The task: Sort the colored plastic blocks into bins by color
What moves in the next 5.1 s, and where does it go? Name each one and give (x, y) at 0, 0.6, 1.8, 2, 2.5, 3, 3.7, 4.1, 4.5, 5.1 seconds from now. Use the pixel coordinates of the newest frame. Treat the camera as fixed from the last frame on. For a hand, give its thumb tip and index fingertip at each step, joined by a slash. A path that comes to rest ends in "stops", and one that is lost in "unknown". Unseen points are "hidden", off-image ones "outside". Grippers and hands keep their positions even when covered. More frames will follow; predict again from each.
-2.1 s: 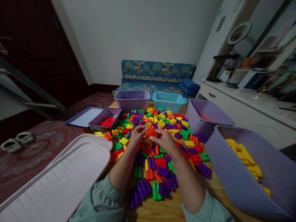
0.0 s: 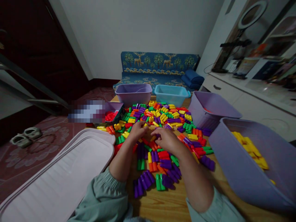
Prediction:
left hand: (147, 128)/(150, 127) (150, 124)/(156, 118) (153, 123)/(155, 126) (156, 124)/(158, 127) (158, 124)/(158, 128) (156, 123)/(158, 128) (157, 125)/(160, 124) (157, 125)/(159, 124) (157, 123)/(158, 121) (157, 126)/(159, 125)
right hand: (158, 140)/(150, 136) (159, 138)/(156, 135) (156, 127)/(156, 127) (155, 127)/(156, 126) (157, 124)/(158, 122) (157, 125)/(158, 124) (157, 126)/(158, 122) (156, 126)/(158, 121) (161, 123)/(162, 123) (156, 126)/(156, 127)

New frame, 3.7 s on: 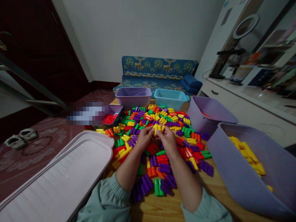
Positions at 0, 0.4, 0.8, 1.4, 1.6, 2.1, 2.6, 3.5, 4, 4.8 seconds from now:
yellow plastic blocks: (159, 129) (159, 129) (159, 127) (159, 128) (159, 128) (161, 132) (229, 129) (236, 134) hidden hidden
left hand: (157, 129)/(159, 127) (157, 129)/(159, 127) (156, 127)/(158, 125) (157, 129)/(159, 128) (157, 129)/(157, 130) (156, 130)/(156, 131) (155, 129)/(155, 130) (138, 132)/(140, 127) (139, 146)/(144, 136) (148, 136)/(153, 131)
right hand: (156, 129)/(158, 125) (156, 129)/(158, 125) (161, 127)/(162, 127) (155, 130)/(156, 131) (157, 129)/(157, 131) (160, 128)/(161, 129) (235, 125)/(237, 125) (254, 132)/(250, 127) (255, 132)/(237, 117) (161, 138)/(159, 131)

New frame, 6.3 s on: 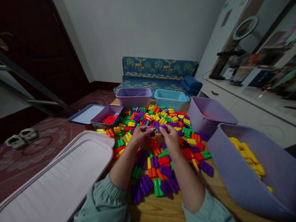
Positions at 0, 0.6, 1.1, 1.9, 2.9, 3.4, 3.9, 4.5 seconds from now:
bunch of purple plastic blocks: (150, 131) (148, 129) (144, 132) (143, 128) (142, 128) (144, 129) (153, 135) (150, 134)
green plastic block: (136, 173) (136, 173) (136, 173) (136, 173) (136, 173) (155, 138) (171, 128) (177, 127)
left hand: (155, 129)/(154, 130) (149, 122)/(152, 125) (146, 126)/(146, 126) (144, 123)/(143, 123) (144, 123)/(143, 122) (147, 125)/(148, 124) (157, 129)/(157, 128) (154, 127)/(154, 127)
right hand: (160, 126)/(160, 125) (159, 127)/(159, 126) (148, 138)/(145, 133) (151, 155)/(150, 141) (148, 163)/(141, 158) (154, 144)/(155, 135) (165, 129)/(165, 131) (171, 127)/(172, 132)

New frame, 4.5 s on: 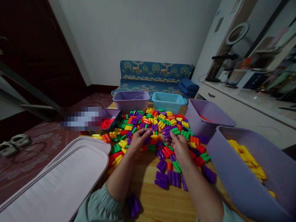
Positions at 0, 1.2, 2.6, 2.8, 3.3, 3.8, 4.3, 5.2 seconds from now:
bunch of purple plastic blocks: (148, 138) hidden (149, 133) (154, 138) (159, 134) (158, 135) (157, 139) (140, 145)
left hand: (152, 131)/(152, 131) (142, 134)/(142, 131) (155, 135)/(154, 136) (160, 143)/(158, 142) (159, 139)/(157, 135) (157, 138)/(156, 131) (158, 141)/(158, 134) (135, 147)/(143, 141)
right hand: (169, 131)/(170, 135) (165, 140)/(164, 133) (160, 136)/(161, 134) (155, 141)/(155, 140) (160, 136)/(160, 133) (159, 137)/(159, 135) (157, 139)/(156, 136) (156, 141)/(156, 141)

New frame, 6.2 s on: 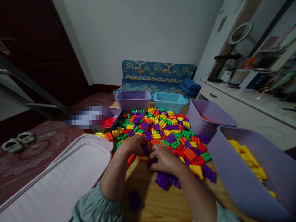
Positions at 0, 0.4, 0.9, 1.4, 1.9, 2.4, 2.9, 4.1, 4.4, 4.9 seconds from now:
bunch of purple plastic blocks: (144, 148) (147, 141) (152, 132) (144, 127) (142, 144) (147, 144) (149, 137) (156, 140) (156, 137) (147, 138)
purple plastic block: (152, 162) (156, 152) (156, 146) (164, 136) (161, 137) (155, 144) (162, 138) (164, 140) (162, 137) hidden
left hand: (141, 154)/(148, 146) (144, 141)/(147, 139) (158, 135)/(153, 134) (151, 128)/(146, 130) (141, 146)/(143, 138) (145, 149)/(147, 148) (148, 138)/(150, 137) (156, 139)/(152, 142) (155, 128)/(158, 135) (149, 129)/(152, 130)
right hand: (151, 167)/(149, 162) (154, 155)/(151, 151) (150, 151)/(150, 147) (160, 136)/(160, 134) (158, 138)/(158, 136) (153, 145)/(152, 143) (160, 140)/(159, 136) (160, 141)/(160, 137) (160, 140)/(158, 130) (171, 133)/(170, 129)

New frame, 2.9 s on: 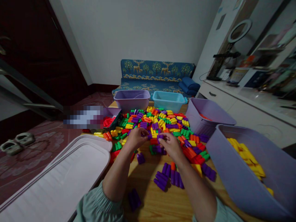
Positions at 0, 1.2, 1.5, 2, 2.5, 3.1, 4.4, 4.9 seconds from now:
bunch of purple plastic blocks: (148, 136) (155, 140) (155, 136) (146, 137) (144, 136) (144, 135) (146, 133) (147, 133)
left hand: (147, 137)/(149, 137) (155, 139)/(151, 141) (154, 127)/(157, 134) (148, 128)/(151, 129) (147, 129)/(148, 129) (145, 132)/(146, 125) (157, 134)/(152, 131) (157, 133)/(155, 130)
right hand: (159, 139)/(159, 135) (160, 140)/(160, 136) (159, 139)/(157, 129) (171, 133)/(169, 128) (163, 141)/(165, 133) (164, 144)/(158, 134) (162, 135)/(164, 134) (160, 133)/(164, 134)

